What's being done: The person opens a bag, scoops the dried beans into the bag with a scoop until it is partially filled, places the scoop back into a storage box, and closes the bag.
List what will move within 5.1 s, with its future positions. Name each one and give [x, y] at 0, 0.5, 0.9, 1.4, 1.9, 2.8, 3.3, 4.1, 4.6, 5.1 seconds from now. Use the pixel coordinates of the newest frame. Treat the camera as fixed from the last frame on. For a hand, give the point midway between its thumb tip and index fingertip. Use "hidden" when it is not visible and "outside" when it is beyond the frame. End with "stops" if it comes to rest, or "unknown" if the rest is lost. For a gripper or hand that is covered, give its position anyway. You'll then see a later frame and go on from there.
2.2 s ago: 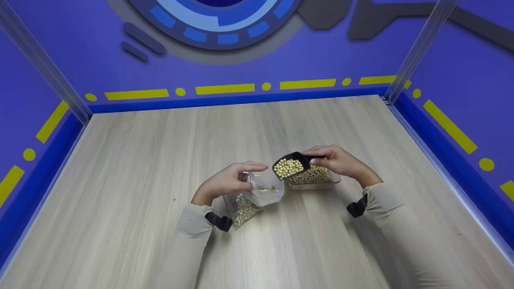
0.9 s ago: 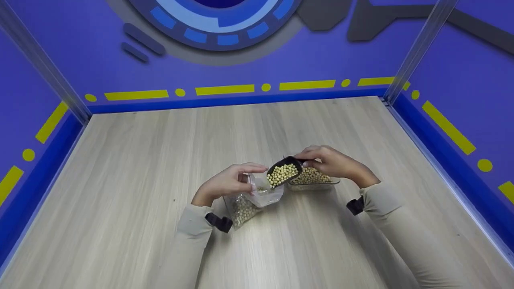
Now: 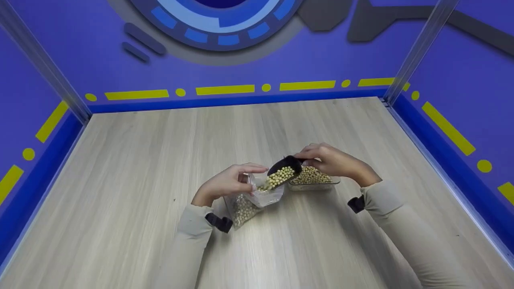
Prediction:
black plastic scoop: [285, 169] [286, 169] [288, 168] [303, 159] [316, 157] [321, 161] [320, 163] [307, 167] stops
right hand: [301, 164] [301, 163] [303, 162] [318, 154] [330, 153] [333, 159] [332, 160] [319, 166] stops

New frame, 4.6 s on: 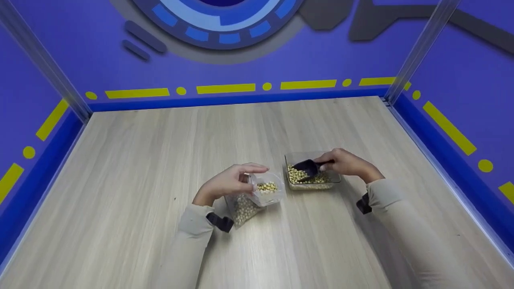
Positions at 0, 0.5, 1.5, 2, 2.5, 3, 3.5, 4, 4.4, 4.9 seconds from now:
black plastic scoop: [307, 169] [307, 169] [306, 169] [306, 169] [307, 168] [309, 167] [309, 165] [307, 160] [297, 163] [287, 169]
right hand: [319, 168] [320, 168] [320, 166] [321, 165] [322, 164] [324, 164] [324, 163] [323, 158] [313, 160] [303, 164]

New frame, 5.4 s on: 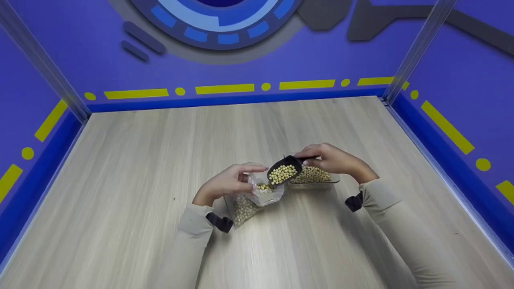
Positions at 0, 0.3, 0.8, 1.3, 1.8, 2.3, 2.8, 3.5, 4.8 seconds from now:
black plastic scoop: [285, 170] [285, 170] [285, 169] [285, 169] [287, 168] [294, 164] [305, 159] [306, 165] [309, 170]
right hand: [301, 164] [301, 163] [301, 163] [300, 164] [301, 163] [309, 159] [320, 156] [320, 164] [296, 190]

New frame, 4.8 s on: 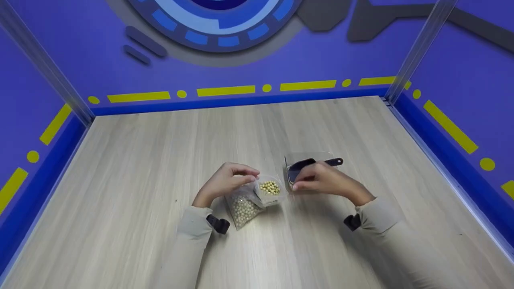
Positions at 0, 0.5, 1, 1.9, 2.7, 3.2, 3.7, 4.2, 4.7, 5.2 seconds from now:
clear zip bag: [253, 200] [252, 200] [257, 198] [272, 188] stops
left hand: [258, 179] [259, 178] [256, 174] [258, 172] [257, 169] [255, 171] [254, 171] [259, 170] [258, 171] [263, 171]
right hand: [297, 191] [290, 198] [294, 188] [304, 167] [299, 167] [300, 168] [298, 169] [292, 166] stops

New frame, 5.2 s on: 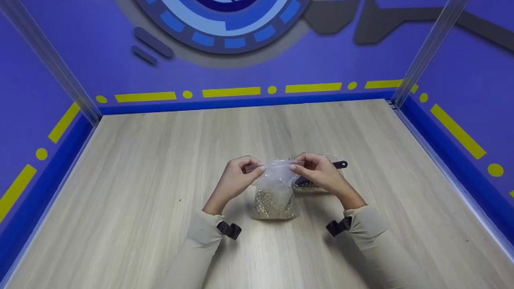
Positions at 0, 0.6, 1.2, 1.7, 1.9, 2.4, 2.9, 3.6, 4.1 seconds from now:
left hand: [267, 172] [267, 172] [271, 173] [271, 173] [269, 173] [267, 174] [269, 172] [260, 172] [255, 168]
right hand: [294, 170] [293, 171] [288, 172] [288, 172] [285, 172] [275, 174] [284, 172] [298, 171] [295, 166]

